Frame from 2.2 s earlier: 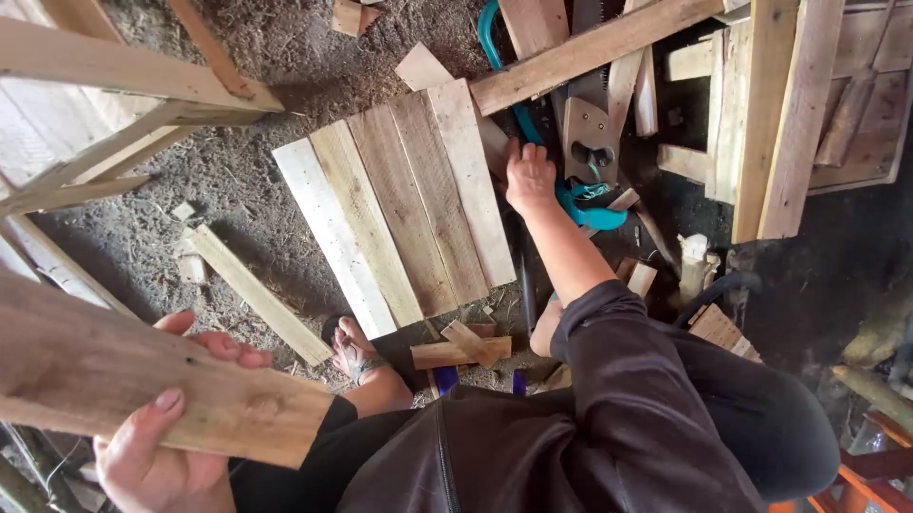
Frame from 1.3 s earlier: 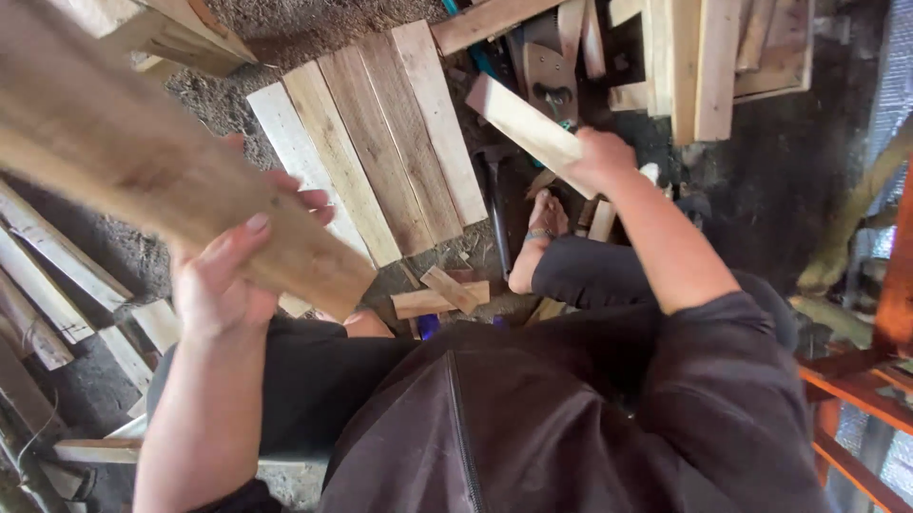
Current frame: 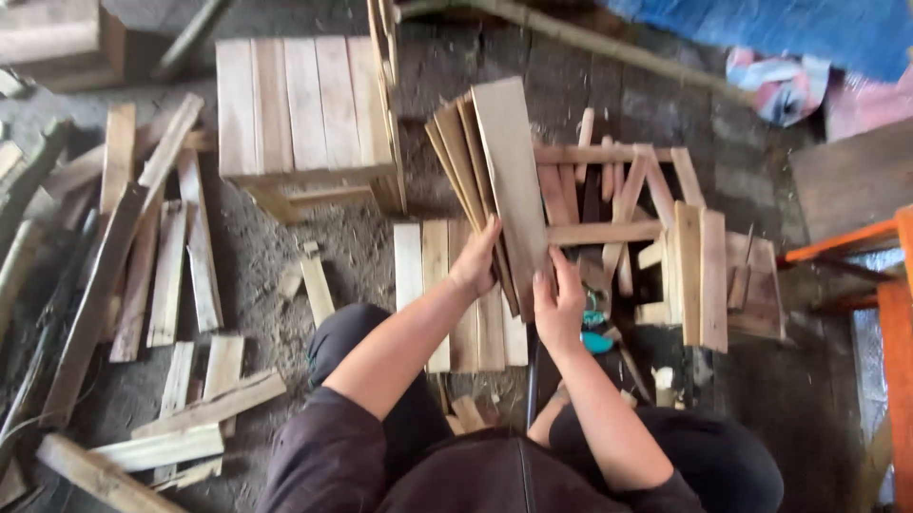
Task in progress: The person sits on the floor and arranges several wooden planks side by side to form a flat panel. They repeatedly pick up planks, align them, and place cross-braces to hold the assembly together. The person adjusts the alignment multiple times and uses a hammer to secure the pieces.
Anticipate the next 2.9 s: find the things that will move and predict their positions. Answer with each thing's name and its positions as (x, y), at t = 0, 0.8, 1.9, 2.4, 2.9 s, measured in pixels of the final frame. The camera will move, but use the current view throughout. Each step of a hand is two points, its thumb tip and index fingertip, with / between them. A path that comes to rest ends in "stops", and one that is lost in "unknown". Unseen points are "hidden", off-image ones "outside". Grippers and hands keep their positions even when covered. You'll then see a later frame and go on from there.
bundle of short brown and yellowish planks: (468, 185) (517, 227) (423, 213) (437, 206) (395, 197)
pale pinkish plank: (514, 192) (748, 325) (619, 351) stops
left hand: (494, 218)/(502, 213) (513, 202)/(526, 177) (411, 198)/(420, 159) (429, 186)/(431, 150) (402, 201)/(397, 173)
right hand: (536, 276)/(548, 250) (759, 354)/(747, 297) (591, 353)/(594, 356) (549, 354)/(556, 363) (553, 341)/(559, 351)

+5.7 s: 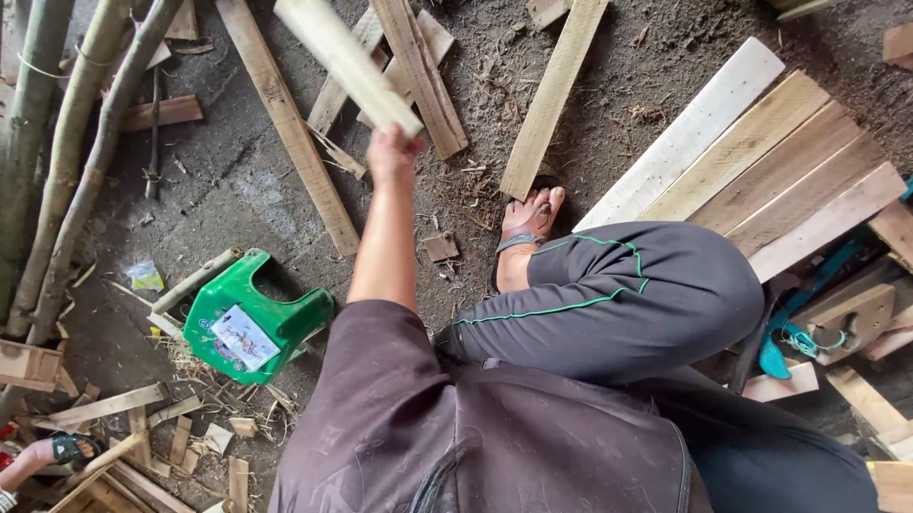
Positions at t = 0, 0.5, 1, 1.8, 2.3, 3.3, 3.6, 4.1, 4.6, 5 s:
bundle of short brown and yellowish planks: hidden hidden outside outside (773, 510) outside outside outside outside outside
small bunch of thin planks: (349, 64) (408, 54) (524, 42) outside outside outside outside outside outside hidden
left hand: (391, 122)/(386, 120) (448, 102)/(407, 113) (517, 125)/(525, 67) outside outside outside outside outside outside outside

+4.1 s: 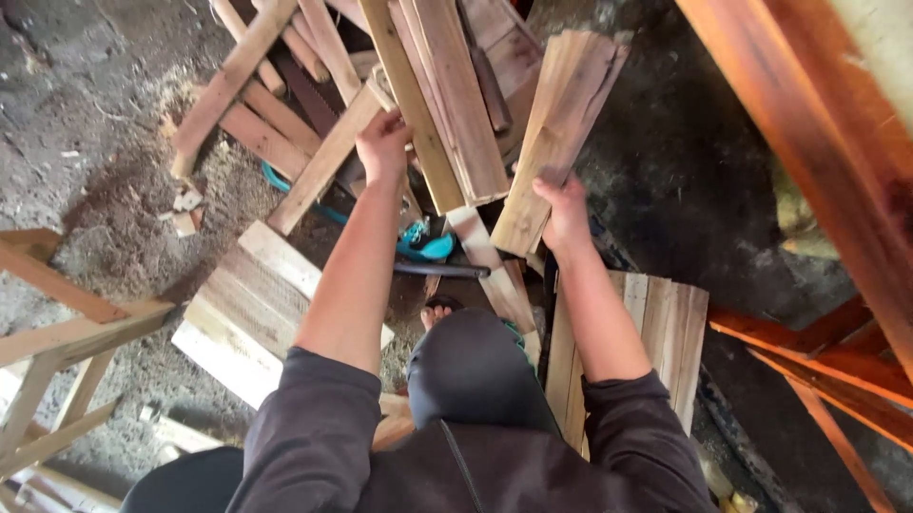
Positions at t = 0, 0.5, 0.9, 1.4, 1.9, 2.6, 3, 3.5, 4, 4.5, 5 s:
bundle of short brown and yellowish planks: (561, 140) (533, 133) (379, 191) (369, 197) (342, 202) (303, 205) (297, 197) (298, 203) (267, 227) (238, 277) (170, 347)
stack of yellow and tan planks: (421, 107) (431, 106) (432, 97) (439, 69) (458, 46) (450, 36) (460, 62) (437, 118) (460, 76) (454, 67) (462, 114)
left hand: (407, 132)/(402, 113) (422, 128)/(397, 105) (369, 173)/(371, 168) (354, 181)/(352, 178) (330, 187)/(332, 183) (289, 193)/(298, 174) (293, 193)/(291, 162) (308, 206)/(295, 176) (264, 222)/(264, 203) (218, 279)/(220, 244) (120, 378)/(124, 324)
right hand: (524, 180)/(541, 164) (514, 201)/(528, 176) (451, 173)/(473, 126) (441, 161)/(458, 119) (416, 116)/(436, 74) (427, 108)/(437, 67) (444, 108)/(458, 79) (435, 128)/(442, 91) (465, 126)/(476, 96) (416, 158)/(415, 135) (329, 330)/(269, 283)

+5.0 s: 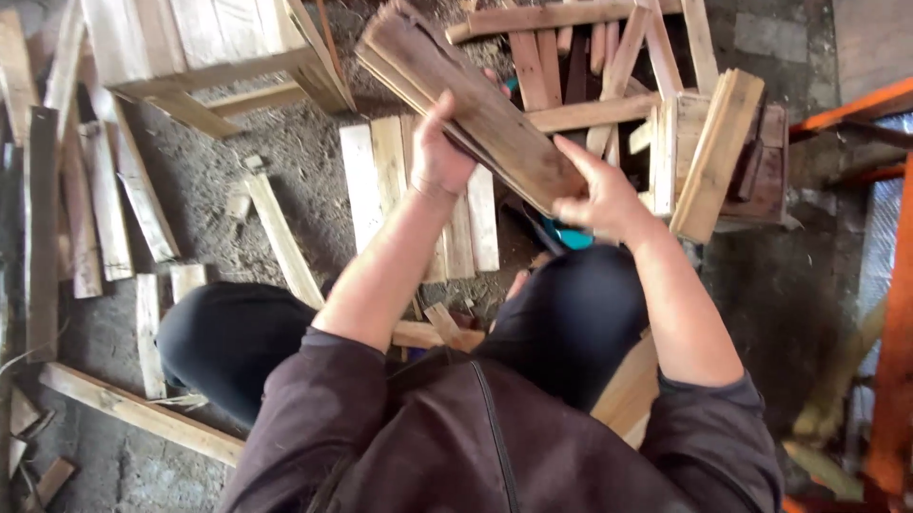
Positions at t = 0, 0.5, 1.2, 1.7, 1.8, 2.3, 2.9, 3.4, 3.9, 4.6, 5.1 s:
bundle of short brown and yellowish planks: (474, 111) (492, 126) (450, 146) (415, 151) (403, 142) (482, 112) (474, 139) (474, 142) (477, 143) (429, 114) (544, 121)
dark brown plank: hidden hidden hidden hidden hidden (286, 168) (220, 134) (221, 128) (211, 118) hidden hidden
left hand: (454, 96)/(472, 66) (468, 137)/(493, 91) (442, 149)/(453, 145) (436, 185)/(404, 164) (413, 187)/(394, 168) (283, 166)/(290, 164) (214, 125)/(229, 131) (215, 119)/(233, 130) (207, 108)/(225, 120) (414, 123)/(410, 111) (512, 155)/(523, 138)
right hand: (564, 210)/(559, 141) (601, 153)/(593, 161) (485, 239)/(505, 183) (451, 236)/(485, 197) (429, 232)/(467, 191) (498, 188)/(506, 167) (489, 203)/(494, 187) (490, 205)/(496, 191) (496, 209)/(501, 191) (469, 180)/(483, 164) (563, 217)/(594, 167)

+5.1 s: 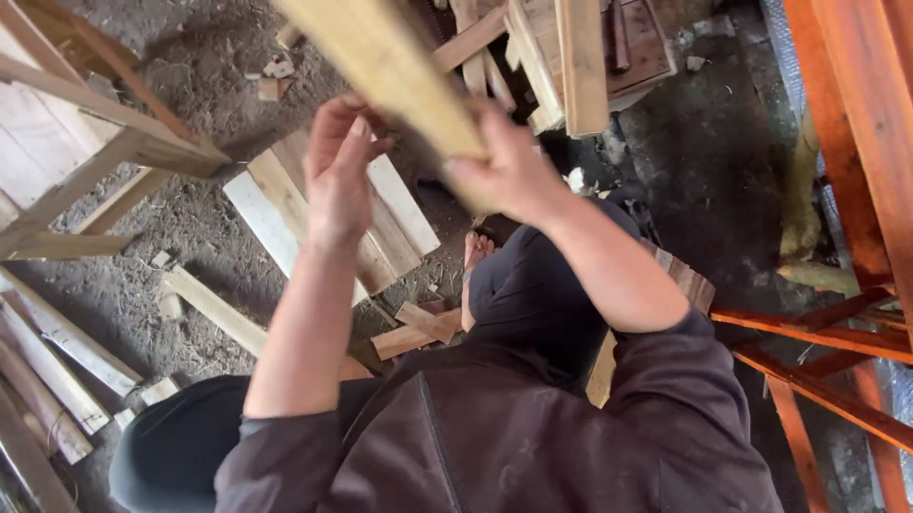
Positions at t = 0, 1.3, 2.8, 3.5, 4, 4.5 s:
bundle of short brown and yellowish planks: (385, 71) hidden (557, 149) stops
smooth light beige plank: hidden hidden (437, 202) (390, 263) (395, 262) (396, 256)
left hand: (365, 125)/(367, 101) (75, 320)/(83, 313) (236, 263)/(224, 213) (304, 303)/(311, 291) (315, 300)/(317, 291) (318, 293)/(314, 288)
right hand: (452, 167)/(458, 100) (658, 117)/(656, 100) (548, 233)/(507, 184) (439, 218)/(437, 215) (452, 214)/(448, 207) (436, 210)/(451, 210)

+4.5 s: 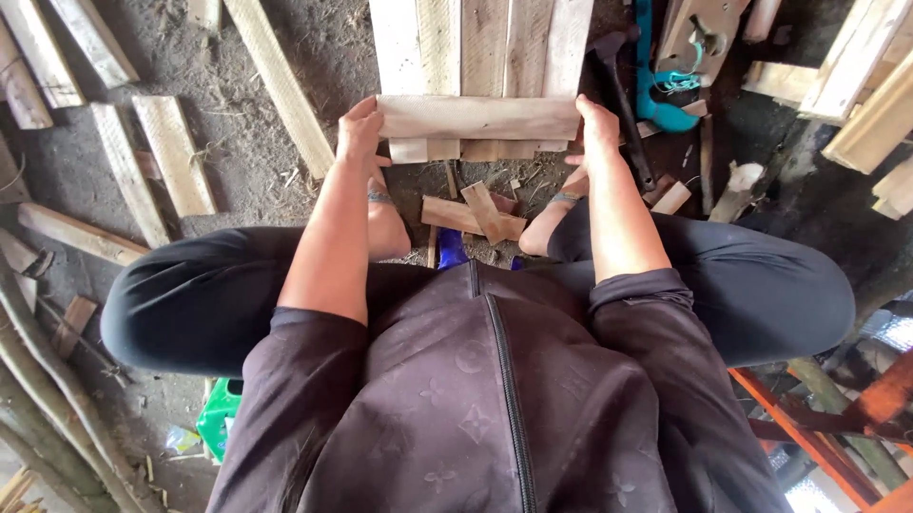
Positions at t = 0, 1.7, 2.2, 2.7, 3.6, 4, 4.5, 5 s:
smooth light beige plank: (478, 117) (482, 187) stops
left hand: (377, 115)/(371, 103) (231, 5)/outside (215, 346)/(245, 298) (247, 319)/(267, 260) (257, 294)/(283, 255) (249, 293)/(274, 252) (249, 302)/(267, 245) (248, 294)/(282, 263)
right hand: (573, 100)/(583, 108) outside (725, 18)/outside (668, 120)/(660, 52) (671, 104)/(664, 38) (670, 108)/(666, 43) (680, 114)/(675, 51) (705, 134)/(708, 82)

